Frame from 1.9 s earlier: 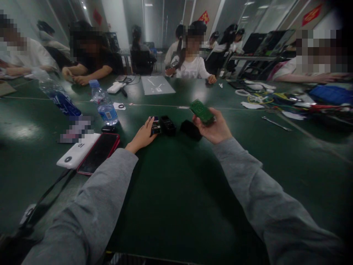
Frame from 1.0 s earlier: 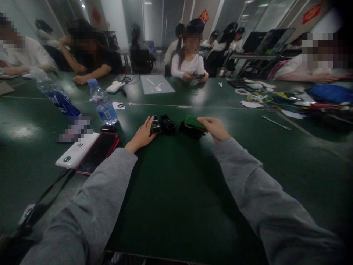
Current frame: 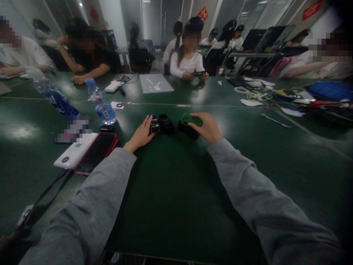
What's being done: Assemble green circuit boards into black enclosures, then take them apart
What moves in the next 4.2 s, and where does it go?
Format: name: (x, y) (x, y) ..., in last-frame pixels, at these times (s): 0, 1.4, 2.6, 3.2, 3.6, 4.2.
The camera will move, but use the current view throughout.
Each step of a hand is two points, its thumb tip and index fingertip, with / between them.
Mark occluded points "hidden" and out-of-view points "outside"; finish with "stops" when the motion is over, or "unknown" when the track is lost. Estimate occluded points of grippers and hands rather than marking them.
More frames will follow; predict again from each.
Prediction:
black plastic enclosure: (166, 124) (166, 124) (173, 132) (192, 149) hidden hidden
right hand: (189, 123)/(189, 115) (186, 128)/(184, 119) (179, 133)/(179, 130) (196, 156)/(198, 141) unknown

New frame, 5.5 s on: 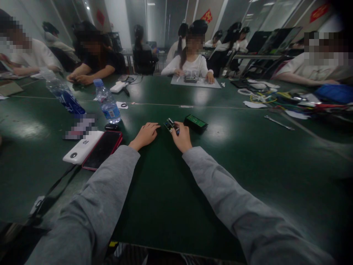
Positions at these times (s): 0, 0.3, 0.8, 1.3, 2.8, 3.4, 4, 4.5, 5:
green circuit board with small display: (172, 126) (172, 127) (171, 127) (172, 126) hidden hidden hidden (227, 147) (166, 130)
black plastic enclosure: hidden hidden hidden hidden hidden hidden hidden (224, 152) (164, 133)

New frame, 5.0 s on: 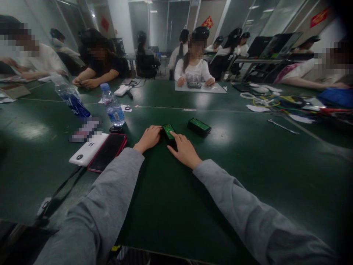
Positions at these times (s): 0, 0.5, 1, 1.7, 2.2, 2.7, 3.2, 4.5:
green circuit board with small display: (200, 124) (200, 124) (200, 124) (200, 124) (203, 122) (202, 119) (193, 121) hidden
green circuit board with small display: (169, 132) (171, 132) (183, 126) (191, 125) (195, 125) (196, 128) (190, 131) (190, 135)
black plastic enclosure: (199, 127) (199, 127) (199, 127) (200, 125) (203, 124) (202, 119) (193, 120) (197, 123)
black plastic enclosure: (168, 136) (170, 135) (182, 130) (190, 129) (193, 128) (196, 129) (189, 130) (190, 132)
left hand: (158, 134)/(163, 130) (158, 133)/(165, 121) (158, 133)/(164, 126) (159, 134)/(163, 129) stops
right hand: (169, 145)/(171, 132) (170, 144)/(172, 132) (181, 138)/(185, 127) (193, 132)/(206, 122) (196, 132)/(208, 121) (199, 136)/(202, 121) (194, 138)/(197, 119) (194, 131)/(202, 121)

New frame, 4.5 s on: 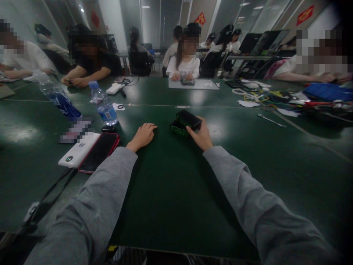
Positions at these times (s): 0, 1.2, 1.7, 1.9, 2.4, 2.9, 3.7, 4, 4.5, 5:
black plastic enclosure: (189, 120) (159, 128) (158, 127) (159, 127) stops
black plastic enclosure: (179, 127) (179, 127) (179, 127) (179, 127) (180, 127) (190, 125) (184, 123) (193, 123) stops
left hand: (152, 131)/(157, 127) (150, 132)/(153, 127) (150, 131)/(153, 126) (150, 131)/(153, 127) (150, 131)/(153, 126) (150, 131)/(153, 126) (150, 130)/(153, 126) (150, 131)/(153, 126) (161, 131)/(162, 124) (159, 129)/(161, 123)
right hand: (187, 127)/(194, 118) (158, 139)/(156, 124) (156, 140)/(155, 124) (156, 137)/(156, 124) (183, 125)/(186, 123) (189, 125)/(198, 122) (187, 131)/(187, 122) (194, 130)/(196, 120) stops

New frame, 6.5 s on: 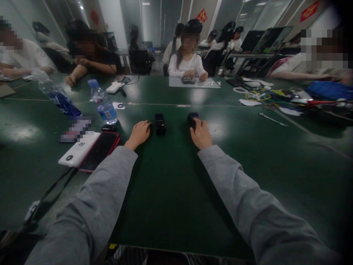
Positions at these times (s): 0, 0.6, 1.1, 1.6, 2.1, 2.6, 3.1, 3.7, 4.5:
black plastic enclosure: (160, 124) (160, 124) (160, 124) (160, 124) (160, 124) (160, 124) (159, 124) (158, 124) (177, 122)
black plastic enclosure: (194, 121) (194, 121) (194, 121) (194, 121) (191, 115) (186, 121) (185, 123) stops
right hand: (192, 129)/(195, 119) (192, 129)/(195, 119) (193, 129)/(196, 119) (193, 129)/(196, 119) (191, 124)/(193, 114) (187, 126)/(189, 119) (182, 127)/(184, 119) (156, 131)/(161, 119) (176, 130)/(179, 116)

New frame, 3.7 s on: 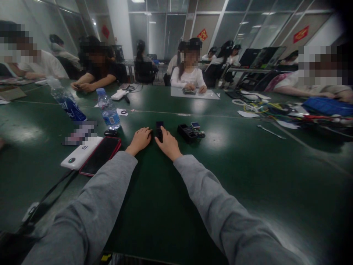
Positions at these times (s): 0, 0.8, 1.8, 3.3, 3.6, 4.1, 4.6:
black plastic enclosure: (159, 131) (177, 130) (171, 134) stops
left hand: (150, 135)/(153, 131) (151, 135)/(152, 131) (166, 138)/(166, 129) (165, 135)/(166, 128) (168, 143)/(171, 133) (151, 129)/(156, 122) (152, 137)/(156, 124)
right hand: (157, 138)/(162, 126) (176, 138)/(179, 125) (190, 136)/(186, 131) (184, 142)/(182, 133) (182, 143)/(180, 133) (194, 136)/(194, 130) (195, 141)/(195, 134)

